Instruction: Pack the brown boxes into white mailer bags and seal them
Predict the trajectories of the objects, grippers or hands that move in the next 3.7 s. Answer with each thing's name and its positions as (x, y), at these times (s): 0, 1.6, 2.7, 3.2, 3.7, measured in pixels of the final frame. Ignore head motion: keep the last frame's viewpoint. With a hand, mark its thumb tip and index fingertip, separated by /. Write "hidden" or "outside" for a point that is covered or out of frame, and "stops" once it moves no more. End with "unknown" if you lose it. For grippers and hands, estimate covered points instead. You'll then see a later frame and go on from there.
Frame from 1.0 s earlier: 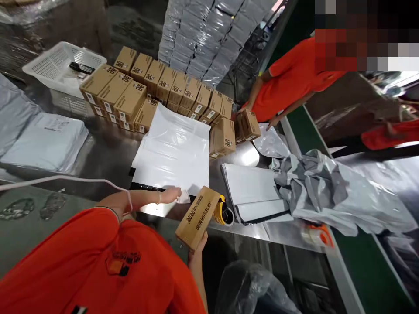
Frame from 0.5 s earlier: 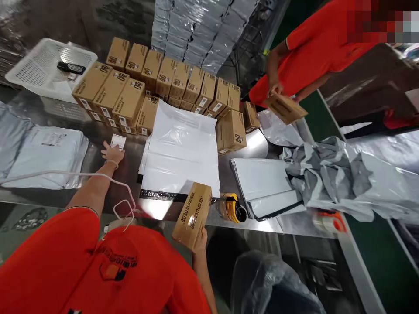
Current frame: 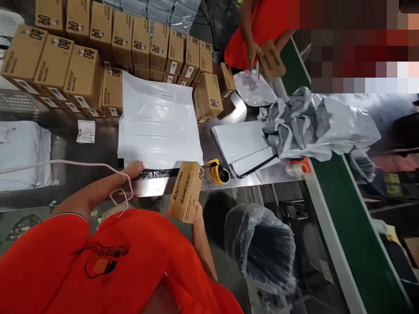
white mailer bag: (159, 133) (152, 145) (161, 153) (163, 162) (164, 168)
left hand: (141, 170)/(141, 173) (136, 196)/(156, 189) (136, 216)/(149, 211) (124, 107)/(110, 98) (129, 101)/(117, 95)

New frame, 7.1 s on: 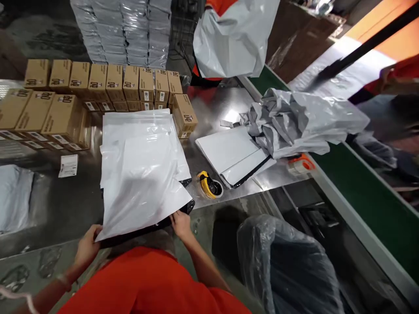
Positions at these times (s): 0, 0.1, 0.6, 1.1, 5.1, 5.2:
white mailer bag: (141, 188) (139, 185) (144, 194) (150, 196) (143, 192) (141, 191)
left hand: (99, 237)/(101, 230) (102, 237)/(103, 230) (97, 247)/(92, 241) (92, 240)/(88, 227) (111, 167)/(105, 172) (109, 165)/(107, 167)
right hand: (172, 212)/(172, 212) (180, 208)/(182, 204) (197, 214)/(200, 222) (202, 202)/(200, 197) (157, 177)/(157, 171) (155, 168)/(155, 166)

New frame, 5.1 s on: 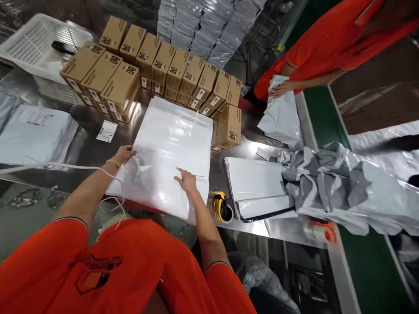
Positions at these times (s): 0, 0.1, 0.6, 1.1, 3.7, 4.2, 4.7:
right hand: (176, 177)/(178, 170) (179, 168)/(179, 166) (137, 153)/(141, 153) (155, 147)/(155, 146) unknown

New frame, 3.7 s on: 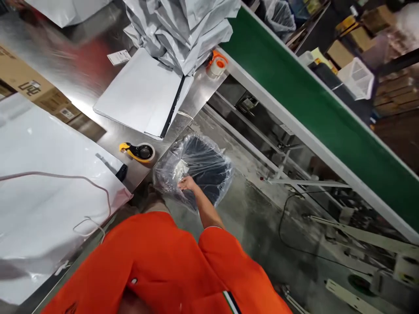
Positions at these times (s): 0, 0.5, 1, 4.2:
white mailer bag: hidden hidden (58, 223) (67, 202)

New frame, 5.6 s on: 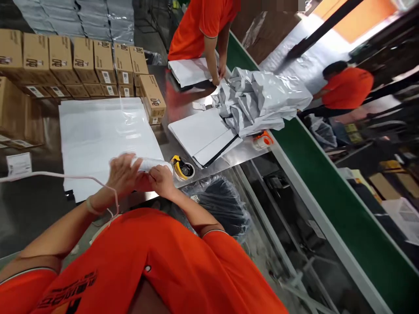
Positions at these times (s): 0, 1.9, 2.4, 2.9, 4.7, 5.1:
white mailer bag: (144, 174) (140, 173) (140, 173) (143, 173) (159, 179) (154, 178)
yellow tape dispenser: (183, 168) (168, 166) (161, 161) (169, 166) (181, 193) (192, 183)
left hand: (143, 170)/(141, 169) (115, 147)/(111, 150) unknown
right hand: (145, 175)/(147, 180) (176, 176)/(182, 173) (166, 167)/(174, 166) (182, 174)/(184, 172) (183, 194)/(190, 199) (201, 192)/(201, 192)

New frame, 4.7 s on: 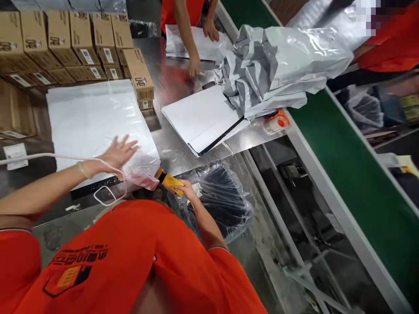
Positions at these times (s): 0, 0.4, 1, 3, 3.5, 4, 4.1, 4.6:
white mailer bag: (139, 167) (131, 167) (116, 166) hidden (155, 164) (155, 165) (156, 166) (161, 164)
yellow tape dispenser: (170, 182) (176, 172) (124, 160) (181, 163) (201, 185) (161, 189) (165, 195) (171, 197)
right hand: (169, 183)/(178, 188) (181, 182)/(184, 181) (126, 159)/(137, 163) (182, 169)/(184, 176) (202, 189)/(200, 196) (158, 201)/(167, 204) (163, 209)/(171, 214) (169, 203)/(174, 210)

